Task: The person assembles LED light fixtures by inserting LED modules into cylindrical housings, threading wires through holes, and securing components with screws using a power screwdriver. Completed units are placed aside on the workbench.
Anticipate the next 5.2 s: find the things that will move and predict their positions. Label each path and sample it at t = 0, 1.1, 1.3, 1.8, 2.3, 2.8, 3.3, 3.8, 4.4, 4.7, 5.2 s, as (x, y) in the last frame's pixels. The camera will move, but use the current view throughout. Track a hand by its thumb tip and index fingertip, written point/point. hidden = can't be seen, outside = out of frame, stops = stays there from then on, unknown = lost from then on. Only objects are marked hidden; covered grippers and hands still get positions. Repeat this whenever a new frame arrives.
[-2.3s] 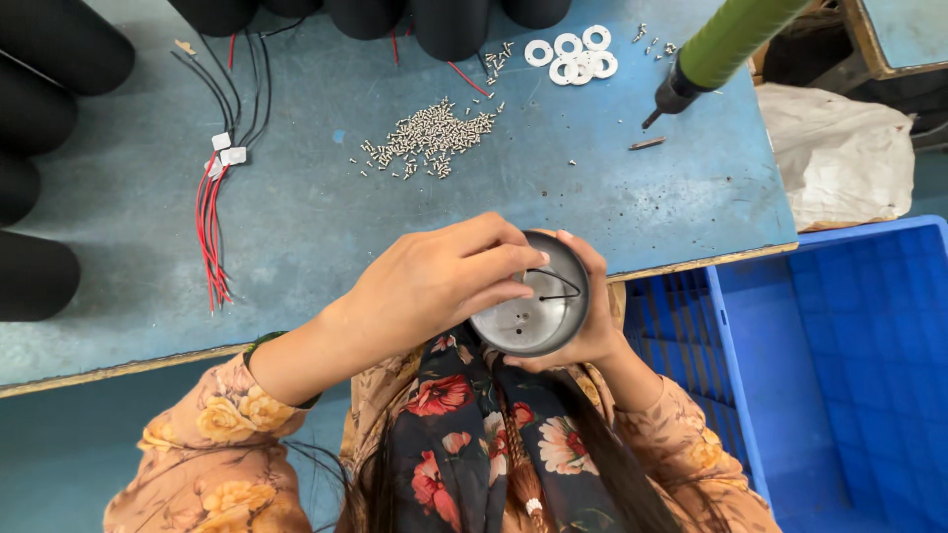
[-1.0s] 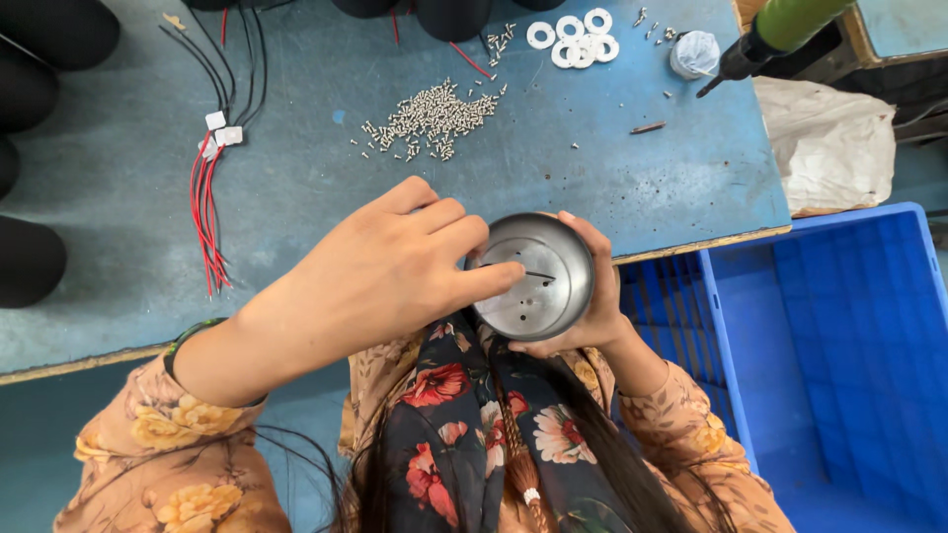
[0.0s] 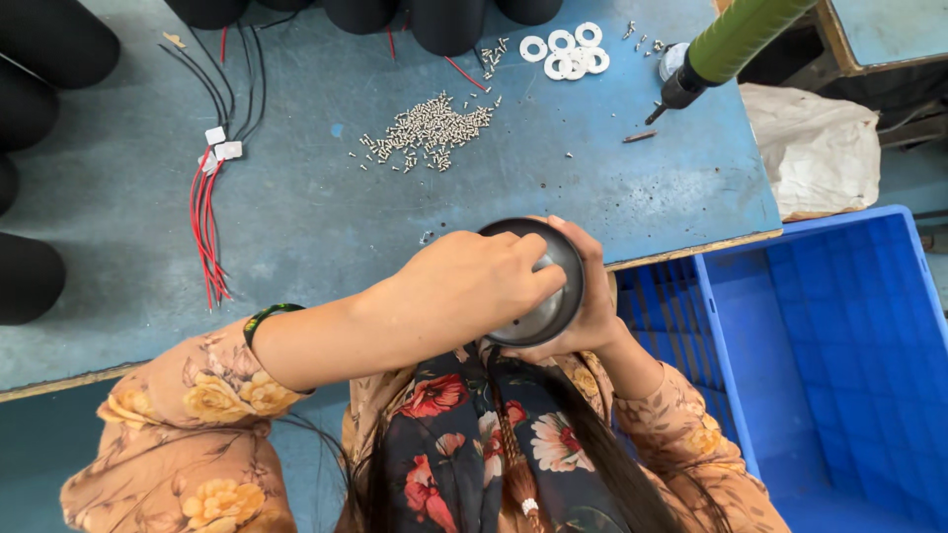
black cylindrical lamp housing: (526, 283) (523, 294) (533, 285) (545, 275) (545, 273) (552, 271) (552, 273) (542, 280) (547, 279) (535, 272) (531, 285)
left hand: (515, 300)/(532, 281) (519, 309)/(526, 291) (520, 295)/(530, 280) (531, 285)/(544, 265) (528, 296)/(555, 258) (532, 286)/(557, 252) (529, 291)/(549, 256) (529, 301)/(533, 284) (496, 292)/(516, 266) (512, 299)/(515, 280) (518, 307)/(522, 295)
right hand: (509, 349)/(565, 225) (498, 356)/(563, 240) (501, 350)/(576, 232) (500, 339)/(594, 226) (504, 339)/(594, 224) (514, 346)/(600, 222) (511, 344)/(599, 222) (503, 347)/(585, 233) (503, 341)/(592, 233) (497, 338)/(579, 227) (495, 357)/(575, 237)

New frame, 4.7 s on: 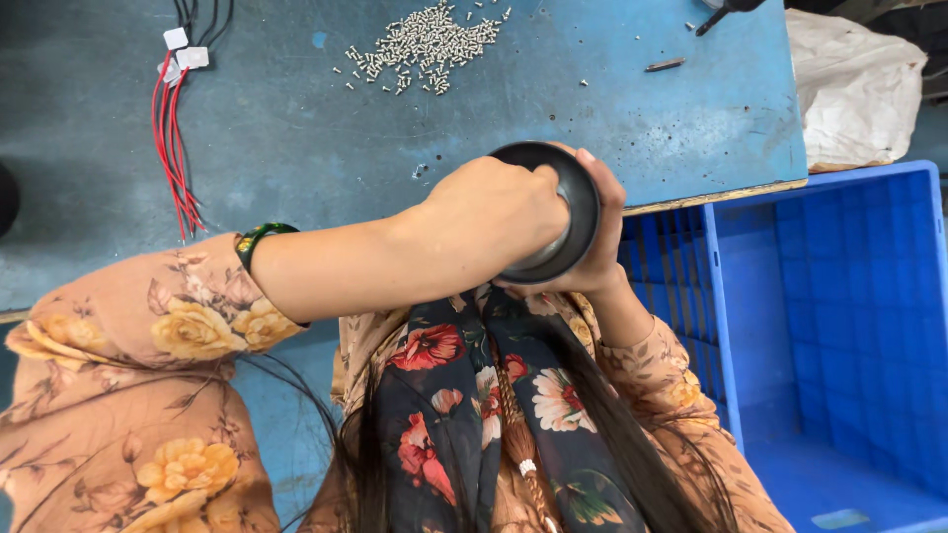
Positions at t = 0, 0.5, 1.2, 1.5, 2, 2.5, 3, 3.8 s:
black cylindrical lamp housing: (539, 213) (535, 227) (538, 261) (538, 264) (533, 261) (526, 226) (523, 168) (529, 172)
LED module with red and black wires: hidden hidden (528, 250) (526, 256) (520, 253) (513, 216) (506, 182) hidden
left hand: (512, 242)/(517, 221) (518, 250)/(523, 238) (496, 339)/(492, 260) (471, 377)/(492, 265) (487, 366)/(474, 270) (489, 326)/(536, 227) (484, 268)/(482, 201) (484, 253)/(506, 203)
right hand: (494, 283)/(592, 164) (492, 302)/(589, 174) (510, 311)/(589, 195) (505, 297)/(586, 197) (500, 306)/(578, 194) (496, 305)/(575, 168) (507, 253)/(570, 102) outside

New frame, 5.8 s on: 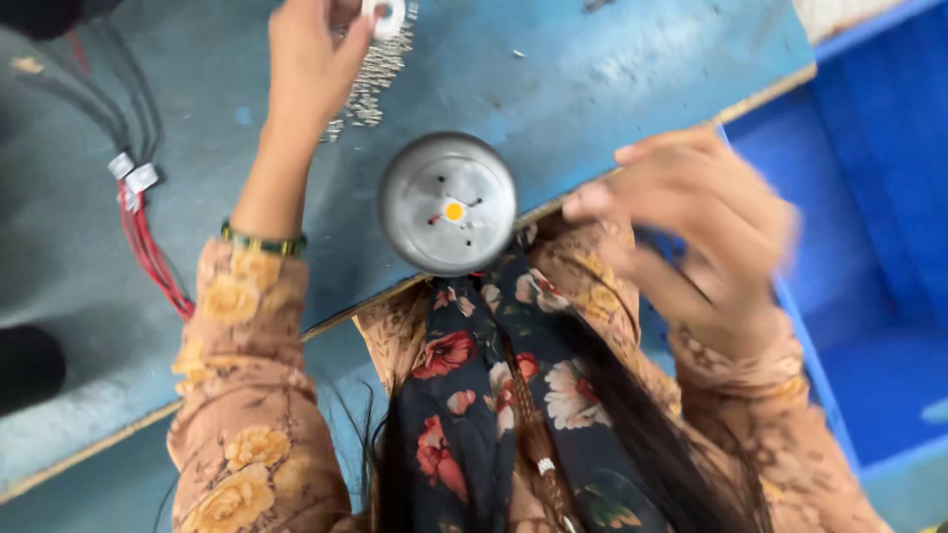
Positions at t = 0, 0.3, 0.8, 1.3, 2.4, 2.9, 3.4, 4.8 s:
black cylindrical lamp housing: (447, 204) (447, 204) (481, 185) (487, 187) (482, 190) (482, 186) (477, 180) (494, 190)
LED module with red and black wires: (453, 212) (453, 212) (478, 196) (481, 198) (478, 200) (475, 198) (476, 192) (485, 204)
white plastic retaining ring: (384, 15) (291, 138) (288, 150) (482, 197) (476, 196) (480, 196) (483, 191) (480, 198)
left hand: (363, 13)/outside (280, 141)/(268, 114) (304, 161)/(273, 128) (468, 228)/(465, 180) (461, 314)/(467, 228) (460, 279)/(456, 225) (445, 232)/(452, 230) (429, 224)/(437, 227)
right hand: (602, 234)/(610, 198) (546, 134)/(543, 75) (536, 258)/(507, 160) (525, 249)/(507, 149) (518, 243)/(503, 145) (518, 243)/(501, 142) (515, 240)/(493, 142) (527, 238)/(510, 164)

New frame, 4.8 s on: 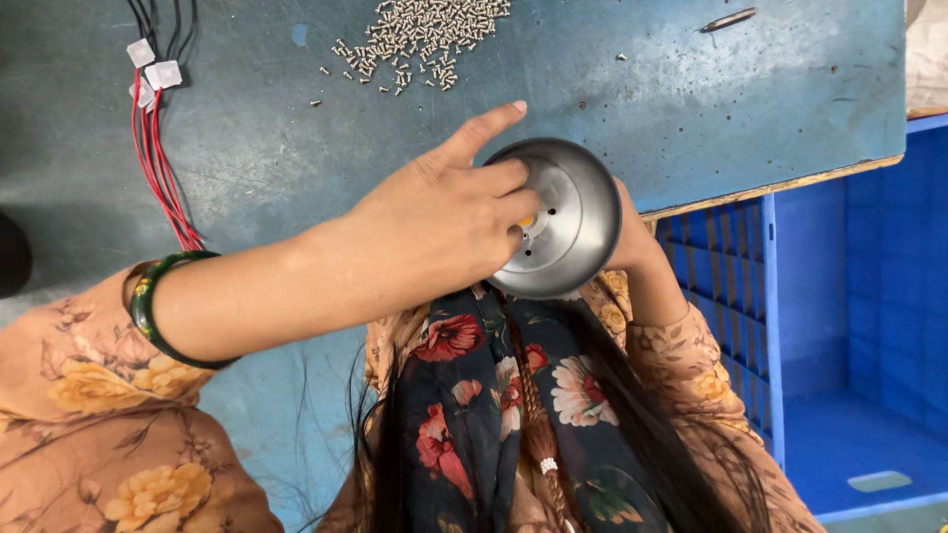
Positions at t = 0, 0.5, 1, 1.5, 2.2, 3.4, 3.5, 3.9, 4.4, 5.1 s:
black cylindrical lamp housing: (547, 218) (549, 224) (543, 212) (542, 205) (541, 210) (548, 220) (548, 220) (553, 203) (563, 187) (552, 218)
left hand: (471, 235)/(477, 239) (463, 259)/(471, 254) (463, 278)/(500, 240) (529, 222)/(528, 208) (531, 225)/(535, 210) (545, 233)/(544, 227) (546, 234)/(544, 229) (546, 227)/(545, 222) (550, 219)/(550, 207) (478, 308)/(475, 236)
right hand: (548, 255)/(551, 175) (543, 257)/(534, 154) (544, 252)/(550, 168) (544, 260)/(550, 171) (546, 245)/(558, 163) (555, 245)/(560, 159) (557, 246)/(563, 165) (565, 245)/(577, 170) (568, 249)/(580, 176) (558, 244)/(560, 171)

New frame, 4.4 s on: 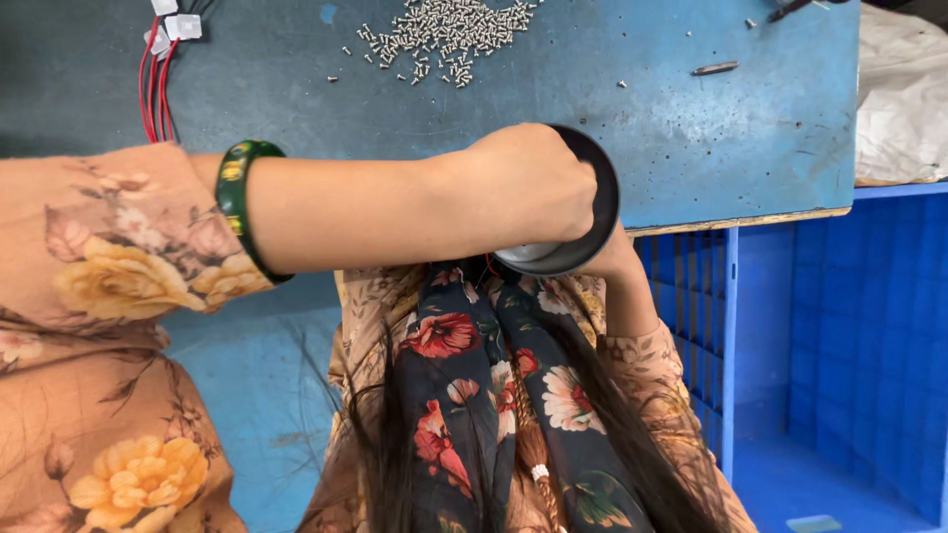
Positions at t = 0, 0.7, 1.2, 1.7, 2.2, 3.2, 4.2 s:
black cylindrical lamp housing: (551, 201) (540, 226) (540, 223) (539, 219) (548, 208) (539, 160) (539, 160)
LED module with red and black wires: hidden (520, 222) (521, 221) (523, 221) (529, 210) (523, 171) (523, 171)
white plastic retaining ring: hidden (534, 204) (539, 204) (539, 206) (529, 210) (523, 171) (523, 171)
green power screwdriver: (792, 6) (792, 6) (792, 6) (792, 6) (792, 6) (792, 6) (766, 357)
left hand: (543, 217)/(544, 206) (468, 289)/(474, 220) (487, 226)/(483, 224) (496, 225)/(498, 223) (410, 105)/(399, 47) (412, 65)/(414, 53) (525, 319)/(523, 302)
right hand: (549, 262)/(567, 194) (543, 251)/(551, 184) (535, 252)/(542, 168) (537, 250)/(548, 186) (547, 260)/(558, 186) outside (945, 488)/(833, 394)

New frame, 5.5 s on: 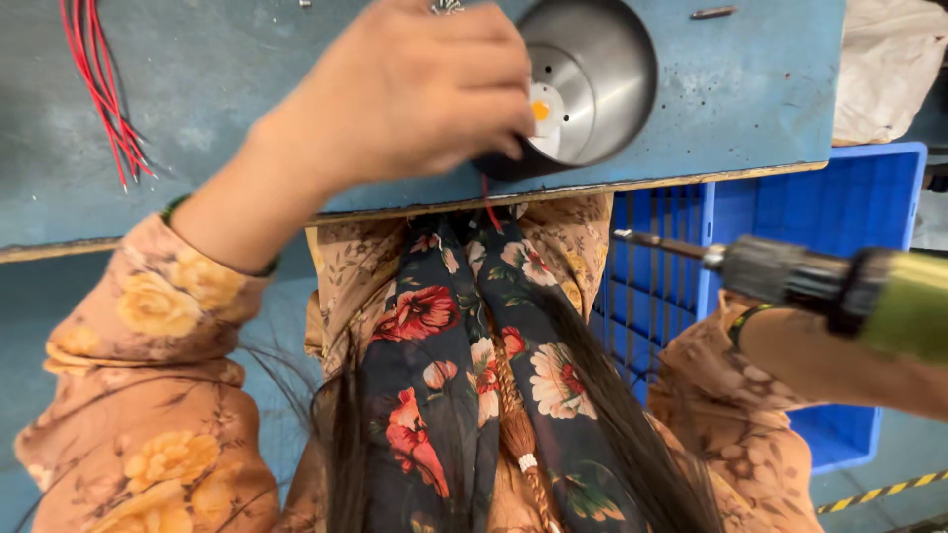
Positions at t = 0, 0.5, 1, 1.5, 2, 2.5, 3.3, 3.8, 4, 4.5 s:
black cylindrical lamp housing: (567, 86) (621, 131) (624, 145) (627, 145) (623, 146) (619, 133) (582, 139) stops
LED module with red and black wires: (539, 110) hidden hidden hidden hidden hidden (561, 148) stops
white plastic retaining ring: (544, 110) hidden hidden hidden hidden hidden (562, 148) stops
green power screwdriver: (881, 299) (853, 210) (809, 217) (797, 194) (763, 185) (897, 184) (922, 224) (838, 193) (782, 174) (819, 192)
small silver screw: (622, 234) (619, 162) hidden hidden hidden hidden hidden hidden hidden hidden
left hand: (501, 147)/(506, 119) (552, 192)/(559, 169) (542, 158)/(527, 167) (543, 160)/(527, 174) (545, 162)/(528, 179) (536, 148)/(521, 155) (426, 4)/outside outside outside outside
right hand: outside/(912, 353) outside outside/(947, 271) outside/(906, 232) (906, 279)/(860, 212) outside/(935, 249) outside/(893, 193) (912, 244)/(811, 174) (788, 130)/(734, 192) (910, 232)/(813, 167)

